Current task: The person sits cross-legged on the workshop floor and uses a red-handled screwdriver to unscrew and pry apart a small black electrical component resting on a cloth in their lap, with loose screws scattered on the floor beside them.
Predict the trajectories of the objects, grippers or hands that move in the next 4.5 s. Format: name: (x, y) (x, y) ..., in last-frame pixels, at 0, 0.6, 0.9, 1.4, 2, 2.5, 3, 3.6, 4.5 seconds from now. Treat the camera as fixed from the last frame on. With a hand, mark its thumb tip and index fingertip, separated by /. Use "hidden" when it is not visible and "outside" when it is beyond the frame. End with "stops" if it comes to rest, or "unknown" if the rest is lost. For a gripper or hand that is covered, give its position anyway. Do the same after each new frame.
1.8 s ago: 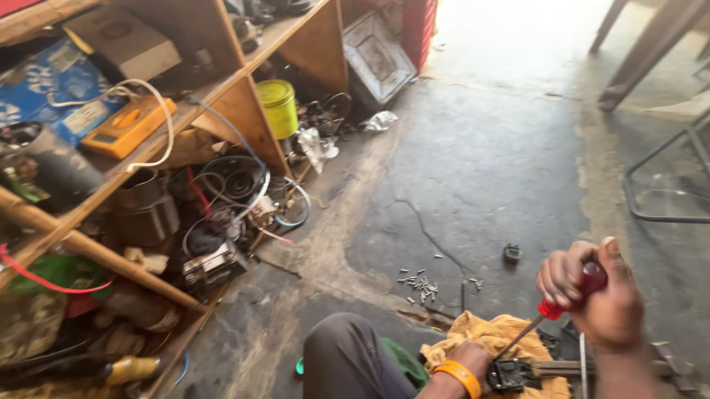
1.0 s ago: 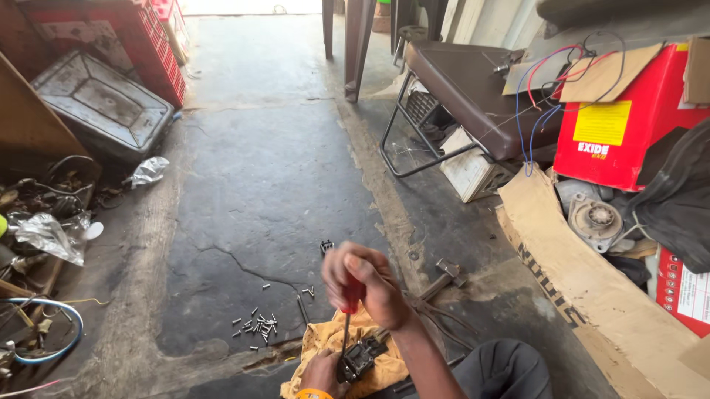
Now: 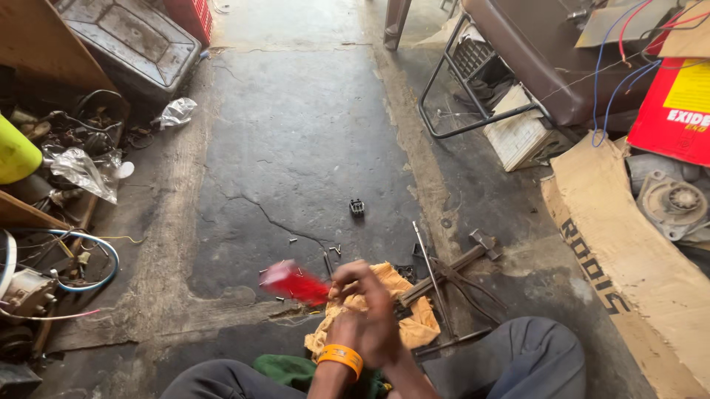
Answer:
red-handled screwdriver: (324, 295) (277, 333) (355, 250) (391, 245) (393, 250) (395, 252) (387, 260) (373, 292) (363, 275)
left hand: (377, 330)/(371, 326) (363, 312)/(363, 314) (378, 314)/(373, 311) (372, 324)/(376, 311) (372, 324)/(375, 311) (373, 324)/(374, 313) (376, 321)/(377, 313) (374, 338)/(375, 309) (376, 316)/(376, 312)
right hand: (335, 297)/(336, 287) (283, 341)/(286, 332) (349, 269)/(347, 249) (383, 256)/(382, 248) (384, 258)/(384, 252) (386, 262)/(386, 255) (409, 263)/(425, 196) (395, 241)/(398, 275) (389, 201)/(368, 230)

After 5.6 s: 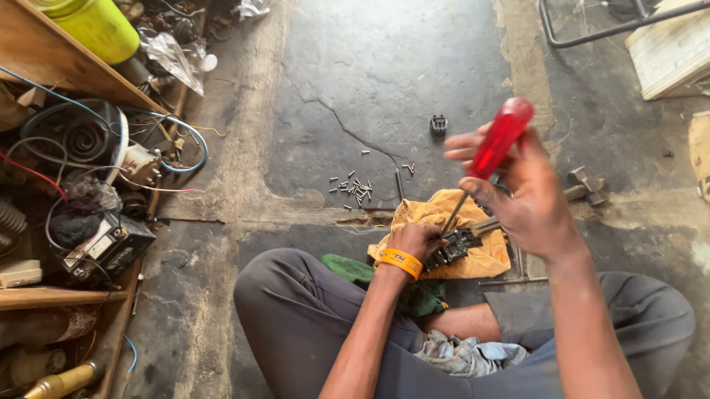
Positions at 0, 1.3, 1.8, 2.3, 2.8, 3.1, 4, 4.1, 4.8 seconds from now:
red-handled screwdriver: (475, 177) (505, 165) (477, 172) (493, 182) (473, 185) (481, 185) (454, 191) (461, 187) (475, 180)
left hand: (446, 242)/(439, 236) (433, 237)/(434, 227) (430, 237)/(431, 229) (429, 237)/(430, 229) (428, 244)/(428, 232) (425, 248)/(427, 232) (418, 251)/(421, 234) (417, 251)/(420, 235) (434, 257)/(424, 237)
right hand: (469, 177)/(480, 133) (530, 123)/(523, 128) (504, 143)/(508, 105) (524, 164)/(520, 153) (490, 170)/(492, 142) (459, 180)/(468, 151) (450, 210)/(443, 192) (449, 209)/(446, 190) (456, 207)/(457, 186)

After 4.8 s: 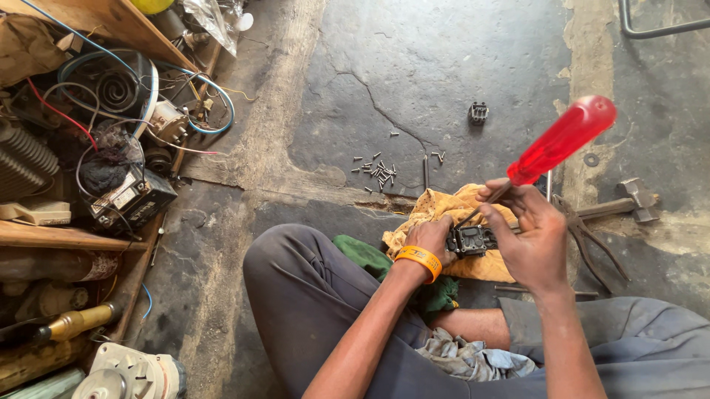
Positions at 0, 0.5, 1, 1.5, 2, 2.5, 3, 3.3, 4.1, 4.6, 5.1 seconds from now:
red-handled screwdriver: (514, 181) (506, 193) (515, 194) (541, 188) (587, 205) (653, 205) (648, 206) (648, 206) (613, 212) (532, 210) (526, 205)
left hand: (453, 253)/(445, 230) (450, 236)/(451, 225) (450, 234)/(452, 225) (450, 232)/(451, 226) (454, 227)/(446, 221) (458, 219)/(446, 226) (460, 225)/(445, 218) (455, 227)/(442, 220) (427, 191)/(423, 188) (473, 245)/(478, 236) (475, 246)/(484, 236)
right hand: (487, 207)/(492, 184) (492, 213)/(500, 172) (493, 210)/(506, 175) (498, 206)/(502, 180) (534, 209)/(533, 188) (574, 205)/(579, 185) (572, 207)/(574, 188) (573, 207)/(575, 189) (549, 218)/(547, 199) (501, 227)/(503, 205) (497, 217)/(505, 184)

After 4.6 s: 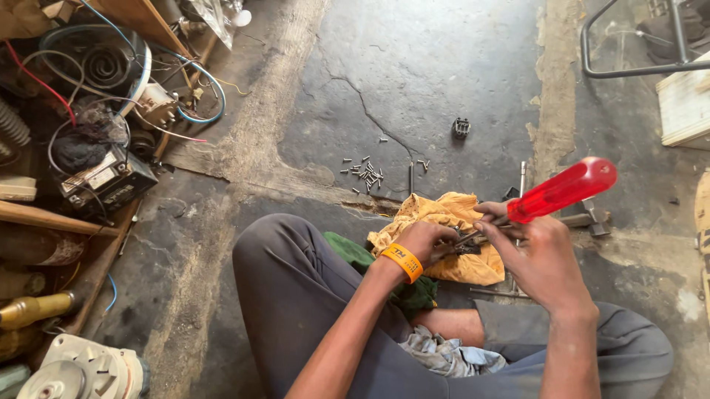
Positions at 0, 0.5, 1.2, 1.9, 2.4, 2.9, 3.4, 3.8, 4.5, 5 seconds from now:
red-handled screwdriver: (510, 215) (506, 209) (520, 209) (517, 205) (522, 204) (520, 205) (518, 204) (511, 202) (500, 211) (495, 216)
left hand: (451, 250)/(455, 242) (452, 252)/(460, 243) (430, 255)/(434, 234) (433, 254)/(441, 237) (433, 253)/(443, 235) (432, 253)/(441, 239) (432, 250)/(441, 238) (428, 250)/(434, 231) (427, 249)/(432, 238) (426, 251)/(430, 237)
right hand: (482, 229)/(485, 210) (480, 218)/(488, 190) (571, 172)/(607, 142) (562, 171)/(592, 146) (573, 172)/(580, 160) (572, 169)/(592, 148) (568, 166)/(585, 152) (554, 166)/(578, 146) (562, 210)/(512, 186) (531, 219)/(525, 202)

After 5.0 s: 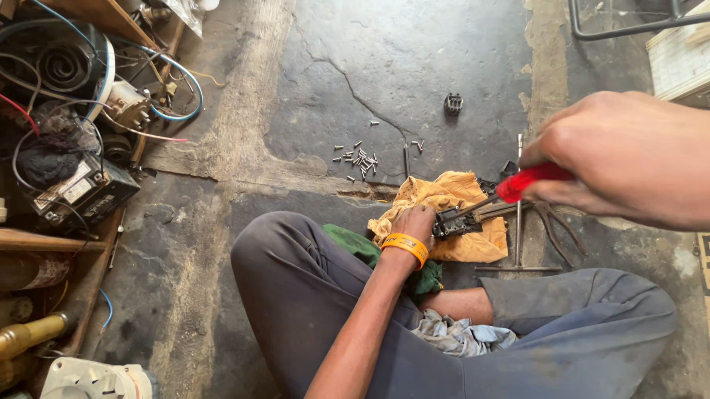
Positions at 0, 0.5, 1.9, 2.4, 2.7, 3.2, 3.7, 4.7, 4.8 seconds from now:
red-handled screwdriver: (500, 193) (506, 198) (480, 174) (498, 178) (503, 170) (503, 178) (522, 170) (515, 155) (520, 174)
left hand: (426, 232)/(428, 218) (426, 235)/(428, 218) (445, 223)/(448, 211) (421, 229)/(426, 220) stops
right hand: (539, 193)/(531, 176) (523, 188)/(570, 183) (494, 120)/(512, 104) (552, 130)/(534, 155) (590, 114)/(549, 131) (605, 108)/(571, 134) (683, 112)/(595, 150) (617, 109)/(575, 127) (643, 125)/(594, 142)

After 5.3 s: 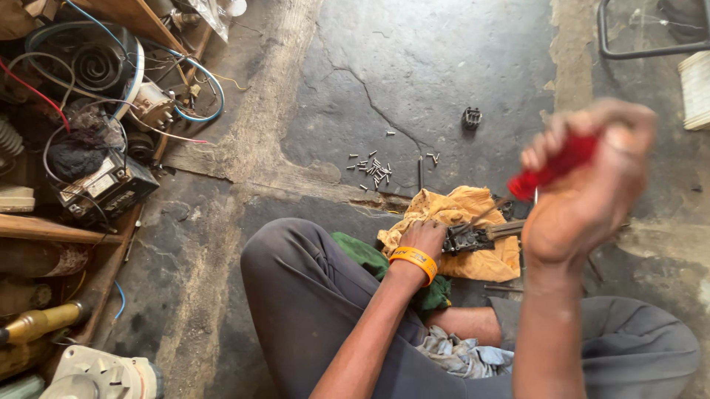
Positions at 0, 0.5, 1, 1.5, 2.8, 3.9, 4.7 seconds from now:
red-handled screwdriver: (515, 192) (516, 200) (510, 210) (516, 199) (494, 213) (486, 216) (592, 197)
left hand: (433, 245)/(438, 234) (433, 249)/(438, 235) (456, 241)/(464, 225) (464, 239)/(456, 233) (465, 238)/(460, 222) (463, 241)/(453, 220) (440, 236)/(434, 228)
right hand: (616, 156)/(567, 179) (621, 140)/(568, 161) (647, 139)/(582, 200) (503, 193)/(509, 169) (476, 221)/(479, 204) (474, 227)/(481, 207) (544, 205)/(548, 192)

